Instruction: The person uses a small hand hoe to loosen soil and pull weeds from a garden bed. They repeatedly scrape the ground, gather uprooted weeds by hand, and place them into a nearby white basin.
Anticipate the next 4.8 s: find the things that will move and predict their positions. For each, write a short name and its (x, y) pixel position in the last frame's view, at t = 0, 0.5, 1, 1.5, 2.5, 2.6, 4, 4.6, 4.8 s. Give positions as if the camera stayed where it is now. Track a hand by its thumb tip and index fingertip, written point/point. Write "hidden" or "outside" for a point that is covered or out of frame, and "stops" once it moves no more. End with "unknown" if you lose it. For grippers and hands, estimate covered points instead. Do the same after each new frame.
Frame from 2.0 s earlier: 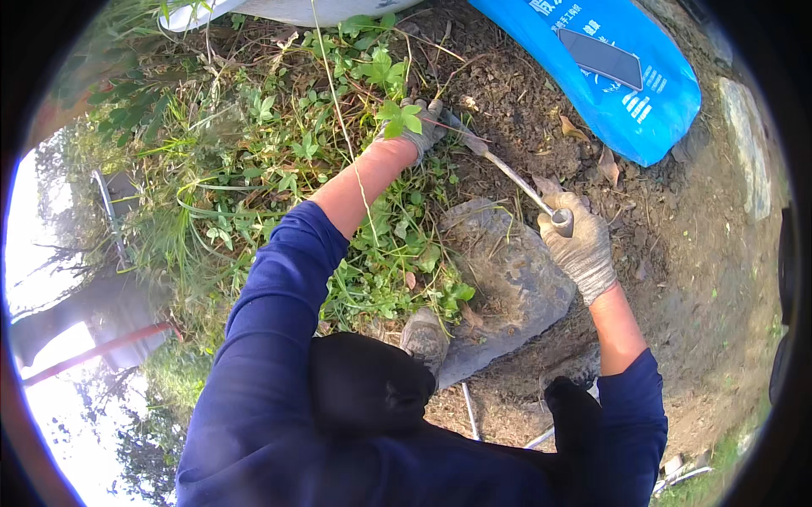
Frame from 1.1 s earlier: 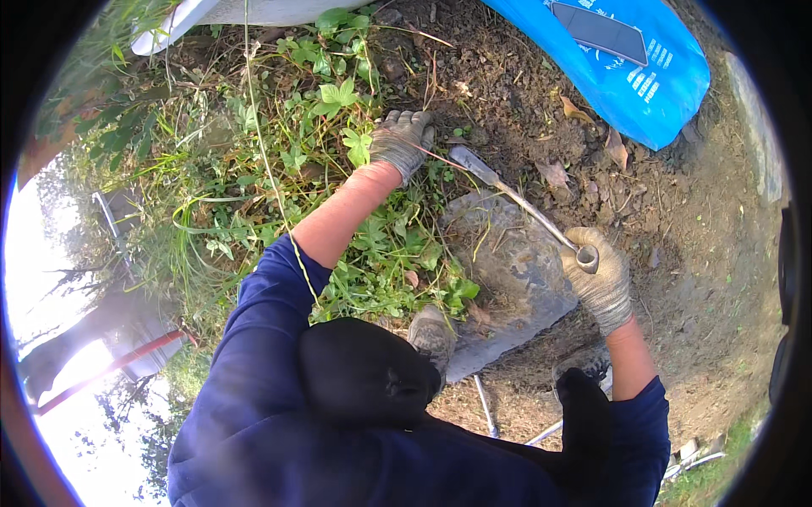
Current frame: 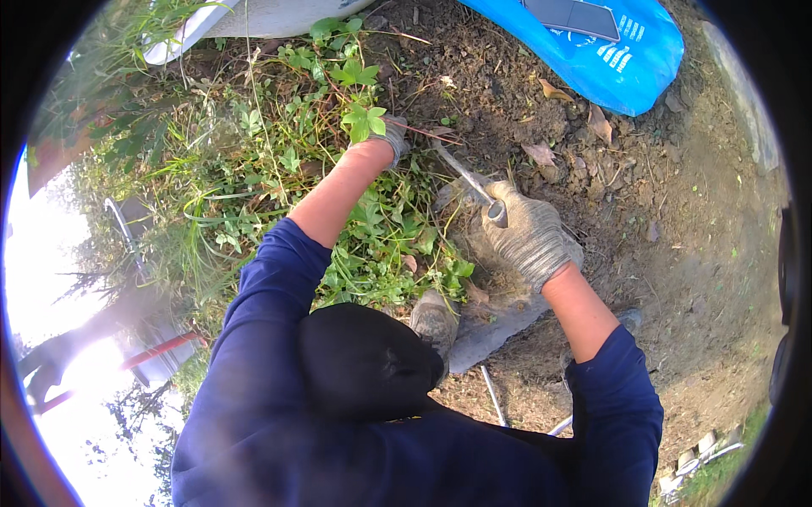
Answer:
small metal hand hoe: (464, 175) (492, 184) (475, 182) (541, 184) (591, 219) (592, 219) (527, 191) (517, 147) (507, 138)
clump of leafy vine weeds: (364, 117) (367, 122) (352, 121) (328, 206) (393, 237) stops
tangle of weeds with reddish stems: hidden hidden hidden hidden hidden hidden (341, 132) (407, 97) (404, 99)
left hand: (407, 152)/(394, 132) (412, 146)/(401, 131) (405, 149)/(394, 132) (377, 249)/(376, 230) (479, 171)/(509, 170) (483, 167)/(503, 166) (399, 166)/(401, 145) (444, 110)/(446, 102) (442, 110)/(438, 108)
right hand: (491, 212)/(489, 192) (523, 217)/(527, 203) (502, 212)/(505, 198) (589, 250)/(593, 229) (633, 294)/(640, 271) (630, 294)/(637, 272) (585, 259)/(588, 236) (570, 201)/(570, 179) (572, 180)/(567, 158)

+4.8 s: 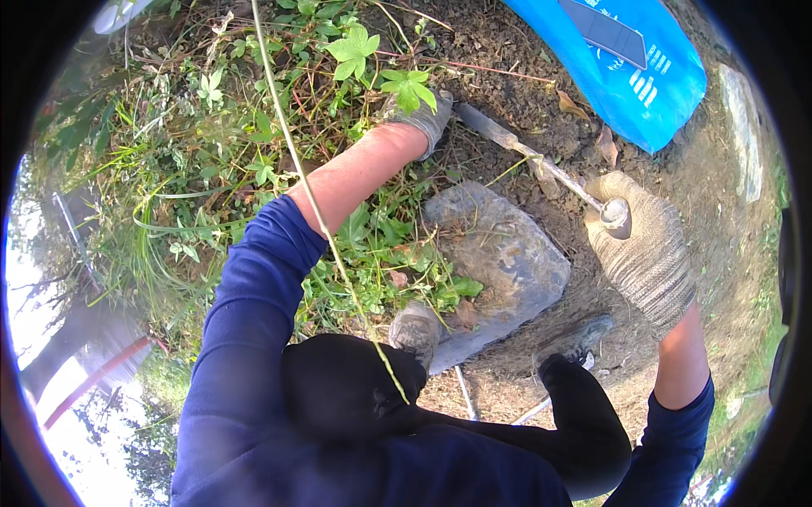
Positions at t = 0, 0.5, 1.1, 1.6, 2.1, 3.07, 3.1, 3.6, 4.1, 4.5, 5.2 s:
small metal hand hoe: (538, 160) (524, 154) (540, 222) (521, 247) (518, 217) (477, 174) (470, 172) (503, 180) (480, 160) (442, 142) (490, 221)
tangle of weeds with reddish stems: (398, 84) (387, 106) (348, 191) (339, 168) stops
left hand: (440, 101)/(434, 97) (429, 116)/(436, 100) (390, 255)/(385, 241) (415, 214)/(425, 181) (411, 207)/(408, 189) (407, 209)/(406, 193) (408, 209)/(408, 193) (401, 214)/(405, 192) (398, 216)/(404, 195) (404, 221)/(404, 203) (403, 211)/(404, 187)
right hand: (602, 222)/(599, 196) (567, 219)/(572, 200) (602, 295)/(604, 271) (595, 309)/(592, 283) (600, 277)/(590, 243) (541, 164)/(529, 149) (527, 153)/(515, 136) (558, 187)/(563, 183) (531, 138)/(534, 120) (483, 98)/(491, 79) (528, 245)/(539, 231)

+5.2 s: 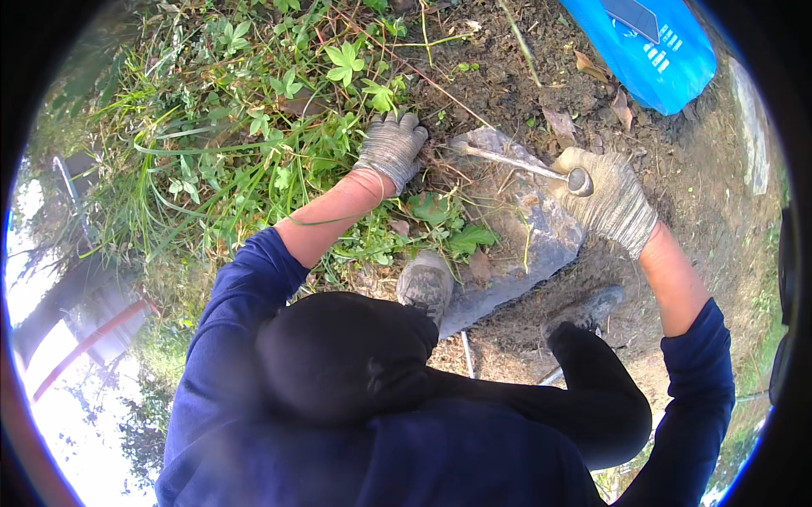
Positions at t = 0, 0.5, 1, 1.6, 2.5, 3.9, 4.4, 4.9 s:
small metal hand hoe: (511, 161) (519, 151) (494, 184) (461, 158) (461, 115) (460, 70) (423, 86) (403, 44)
tangle of weeds with reddish stems: (368, 99) (340, 118) (332, 45) (328, 46) (325, 28) (302, 17) (320, 6) (243, 73)
left hand: (416, 161)/(419, 136) (377, 153)/(375, 140) (358, 85)/(375, 62) (350, 77)/(355, 63) (362, 51)/(362, 42) (360, 36)/(351, 22) (350, 35)/(347, 34) (312, 70)/(300, 65)
right hand: (551, 186)/(560, 175) (575, 209)/(581, 191) (517, 220)/(522, 210) (471, 199)/(478, 189) (491, 156)/(494, 137) (516, 112)/(520, 98) (452, 139)/(456, 124) (442, 76)/(447, 76)

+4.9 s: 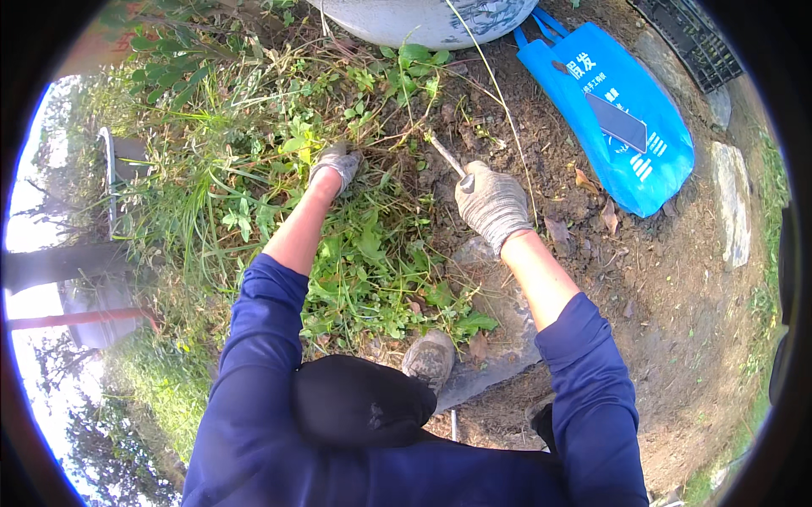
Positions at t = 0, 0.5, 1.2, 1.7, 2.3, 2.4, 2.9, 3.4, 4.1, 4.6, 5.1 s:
small metal hand hoe: (445, 153) (469, 177) (504, 215) (480, 183) (476, 205) (474, 213) (473, 211) (477, 219) (513, 232) (415, 198) (403, 164)
tangle of weeds with reddish stems: (317, 142) (363, 151) (381, 103) (345, 103) (349, 149) (349, 149) (349, 149) (349, 149) (349, 149) (349, 149) (327, 136)
left hand: (363, 155)/(353, 147) (401, 210)/(414, 192) (399, 126)/(405, 107) (375, 92)/(371, 94) (377, 223)/(393, 203) (395, 191)/(411, 162) (384, 194)/(387, 171) (418, 173)/(423, 138) (354, 259)/(366, 240) (359, 162)/(381, 133) (366, 157)/(359, 133)
right hand: (471, 186)/(474, 186) (506, 214)/(510, 202) (541, 271)/(546, 253) (509, 234)/(512, 218) (516, 258)/(517, 239) (503, 261)/(505, 243) (508, 244)/(507, 230) (512, 278)/(515, 254) (560, 296)/(563, 275) (447, 238)/(447, 221) (425, 197)/(426, 185)

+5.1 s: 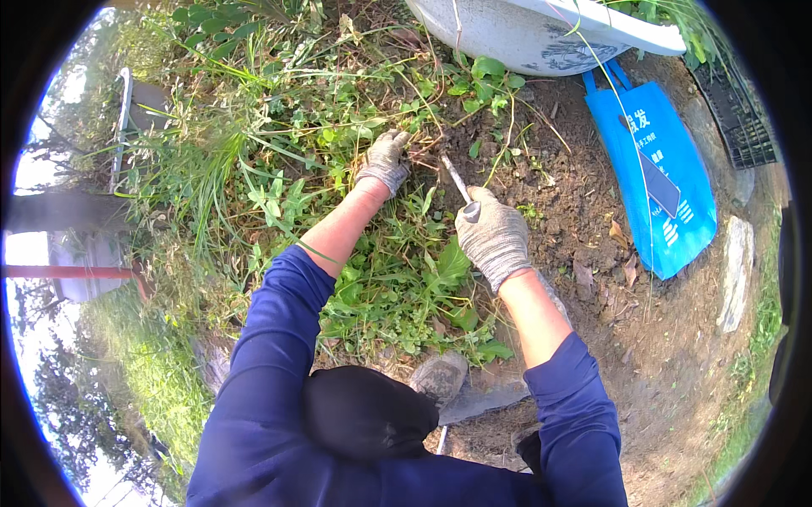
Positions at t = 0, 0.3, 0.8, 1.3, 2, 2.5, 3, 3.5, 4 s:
small metal hand hoe: (457, 180) (458, 177) (461, 176) (498, 208) (485, 171) (492, 180) (486, 193) (481, 205) (537, 247)
tangle of weeds with reddish stems: (403, 137) (386, 132) (344, 145) (416, 86) (447, 92) (416, 94) (404, 99) (391, 141) (351, 290)
left hand: (409, 159)/(407, 132) (404, 142)/(403, 131) (335, 146)/(338, 133) (439, 125)/(429, 92) (427, 118)/(422, 93) (398, 103)/(397, 83) (382, 97)/(387, 92) (360, 143)/(353, 135) (318, 305)/(333, 289)
right hand: (473, 219)/(474, 206) (474, 215)/(479, 198) (481, 221)/(485, 207) (520, 264)/(525, 247) (500, 206)/(499, 193) (504, 217)/(497, 205) (423, 177)/(430, 168) (504, 251)/(497, 237) (572, 311)/(573, 287)

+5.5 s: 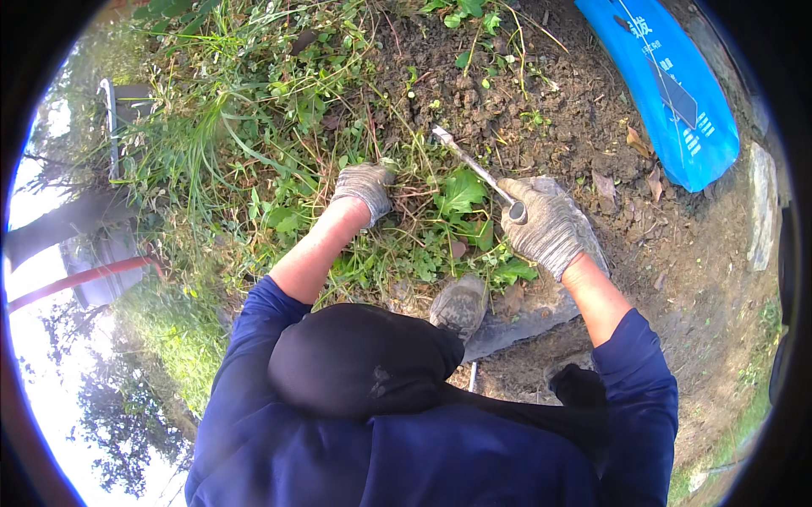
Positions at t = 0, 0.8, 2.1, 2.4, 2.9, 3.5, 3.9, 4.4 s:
small metal hand hoe: (476, 169) (579, 209) (548, 214) (536, 205) (549, 220) (525, 221) (521, 201) (528, 221)
tangle of weeds with reddish stems: (400, 196) (488, 195) (477, 201) (478, 210) (477, 222) (466, 226) (458, 230) (438, 220)
left hand: (380, 195)/(384, 180) (452, 188)/(478, 179) (438, 189)/(467, 160) (436, 210)/(456, 192) (437, 215)/(459, 198) (426, 223)/(441, 205) (415, 228)/(430, 207) (403, 233)/(410, 213)
right hand: (508, 210)/(501, 185) (629, 257)/(619, 230) (595, 273)/(591, 248) (604, 246)/(593, 226) (597, 264)/(587, 241) (573, 267)/(568, 250) (572, 238)/(561, 218) (572, 271)/(568, 250)

